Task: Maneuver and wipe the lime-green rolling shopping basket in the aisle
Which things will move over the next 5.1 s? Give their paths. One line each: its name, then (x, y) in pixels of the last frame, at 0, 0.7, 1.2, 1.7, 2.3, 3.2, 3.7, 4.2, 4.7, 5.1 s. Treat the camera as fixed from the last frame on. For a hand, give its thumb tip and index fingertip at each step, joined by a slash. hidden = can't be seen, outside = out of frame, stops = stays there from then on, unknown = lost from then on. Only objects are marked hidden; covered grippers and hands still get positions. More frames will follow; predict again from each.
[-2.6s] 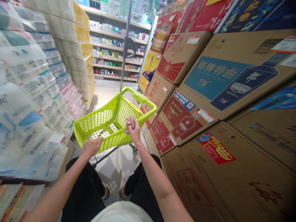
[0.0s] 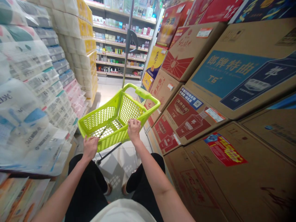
small pink wiping cloth: (133, 122) (110, 134) (103, 141) (104, 147) (104, 146) (123, 131) (125, 130) (132, 126) (140, 122) (138, 124)
left hand: (98, 138)/(102, 140) (93, 143)/(97, 135) (92, 143)/(99, 137) unknown
right hand: (129, 126)/(126, 124) (110, 137)/(108, 136) (103, 143)/(101, 143) (105, 151)/(102, 150) (108, 147)/(105, 145) (123, 133)/(121, 131) (125, 131)/(123, 129) (130, 128)/(129, 126) (140, 124)/(138, 122) (139, 127)/(136, 125)

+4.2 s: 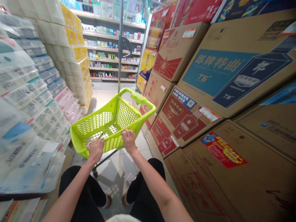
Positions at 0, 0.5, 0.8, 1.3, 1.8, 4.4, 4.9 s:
small pink wiping cloth: (126, 131) (134, 127) (131, 129) (139, 129) (140, 128) hidden (136, 137)
left hand: (103, 141)/(105, 139) (103, 141)/(105, 140) (103, 142)/(105, 141) (102, 143)/(103, 141) (100, 143)/(102, 141) (98, 144)/(99, 142) (99, 145)/(100, 142)
right hand: (124, 133)/(123, 132) (134, 129)/(132, 127) (133, 132)/(130, 130) (140, 132)/(138, 129) (141, 129)/(141, 126) unknown

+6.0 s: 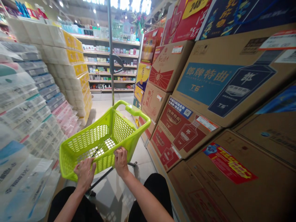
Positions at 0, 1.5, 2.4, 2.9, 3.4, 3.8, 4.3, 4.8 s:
lime-green rolling shopping basket: (103, 142) (102, 144) (107, 143) (106, 144) (107, 143) (111, 143) (111, 144) (111, 141)
small pink wiping cloth: (118, 153) (129, 145) (123, 151) (127, 146) (118, 155) (116, 164) (126, 153) (118, 159)
left hand: (94, 162)/(95, 159) (84, 165)/(86, 167) (96, 165)/(97, 168) (89, 168)/(89, 176) (94, 170)/(95, 176) (102, 173)/(105, 173) (101, 172)/(104, 174) (100, 170)/(103, 172)
right hand: (118, 156)/(115, 153) (129, 146)/(128, 144) (123, 154)/(121, 151) (127, 147)/(125, 145) (118, 157)/(117, 155) (117, 166)/(115, 163) (125, 154)/(123, 152) (119, 161)/(117, 160)

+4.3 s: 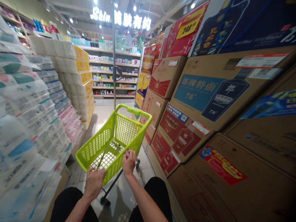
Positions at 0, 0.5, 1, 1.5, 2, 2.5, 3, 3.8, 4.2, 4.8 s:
lime-green rolling shopping basket: (113, 145) (113, 142) (114, 142) (113, 139) (113, 141) (112, 141) (113, 141) (115, 141) stops
small pink wiping cloth: (127, 154) (120, 160) (120, 163) (112, 169) (120, 168) (120, 161) (115, 164) (116, 156) (125, 151) (120, 162)
left hand: (103, 171)/(106, 174) (103, 169)/(105, 172) (108, 170)/(107, 172) (104, 168)/(106, 169) (110, 172)/(113, 172) (106, 169)/(108, 171) (103, 167)/(106, 171) (103, 167)/(108, 162) (111, 171)/(113, 169) (115, 162)/(114, 165)
right hand: (126, 156)/(124, 154) (120, 163)/(119, 161) (122, 165)/(120, 163) (114, 171)/(112, 169) (121, 171)/(119, 169) (120, 164)/(118, 163) (116, 166)/(114, 163) (117, 161)/(113, 155) (126, 154)/(122, 149) (121, 164)/(119, 161)

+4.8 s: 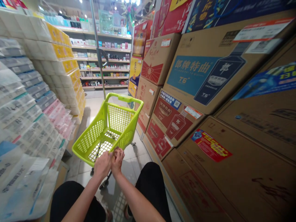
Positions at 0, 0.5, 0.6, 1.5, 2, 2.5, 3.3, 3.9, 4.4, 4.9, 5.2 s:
lime-green rolling shopping basket: (108, 132) (106, 133) (105, 134) (100, 134) (103, 131) (104, 131) (106, 131) (111, 131) (109, 128) (106, 131) (107, 130)
small pink wiping cloth: (115, 154) (121, 146) (119, 143) (127, 132) (133, 122) (128, 122) (121, 127) (126, 133) (129, 143) (124, 144) (128, 145)
left hand: (110, 155)/(109, 158) (104, 153)/(102, 158) (103, 153)/(101, 158) (117, 136)/(116, 136) (118, 135)/(117, 136) (118, 133)/(117, 134) (97, 157)/(95, 159) (108, 156)/(104, 156) (117, 153)/(113, 155) (117, 156)/(114, 157) (116, 156)/(113, 158)
right hand: (116, 156)/(115, 153) (121, 148)/(119, 145) (120, 145)/(119, 142) (128, 133)/(127, 129) (133, 125)/(133, 121) (128, 126)/(125, 121) (123, 130)/(120, 129) (124, 140)/(124, 140) (128, 144)/(129, 146) (124, 148)/(125, 146) (127, 148)/(127, 148)

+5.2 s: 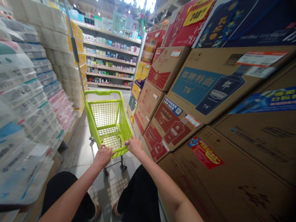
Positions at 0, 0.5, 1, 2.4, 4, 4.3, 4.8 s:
small pink wiping cloth: (127, 143) (127, 145) (132, 146) (123, 148) (139, 144) (134, 147) (130, 149)
left hand: (115, 152)/(111, 153) (116, 151)/(112, 153) (110, 153)/(109, 148) (114, 151)/(117, 145) (110, 153)/(113, 146) stops
right hand: (126, 145)/(126, 145) (129, 148)/(128, 141) (129, 150)/(132, 142) (124, 153)/(124, 144) (138, 146)/(139, 141) (131, 151)/(132, 146) (127, 153)/(128, 149)

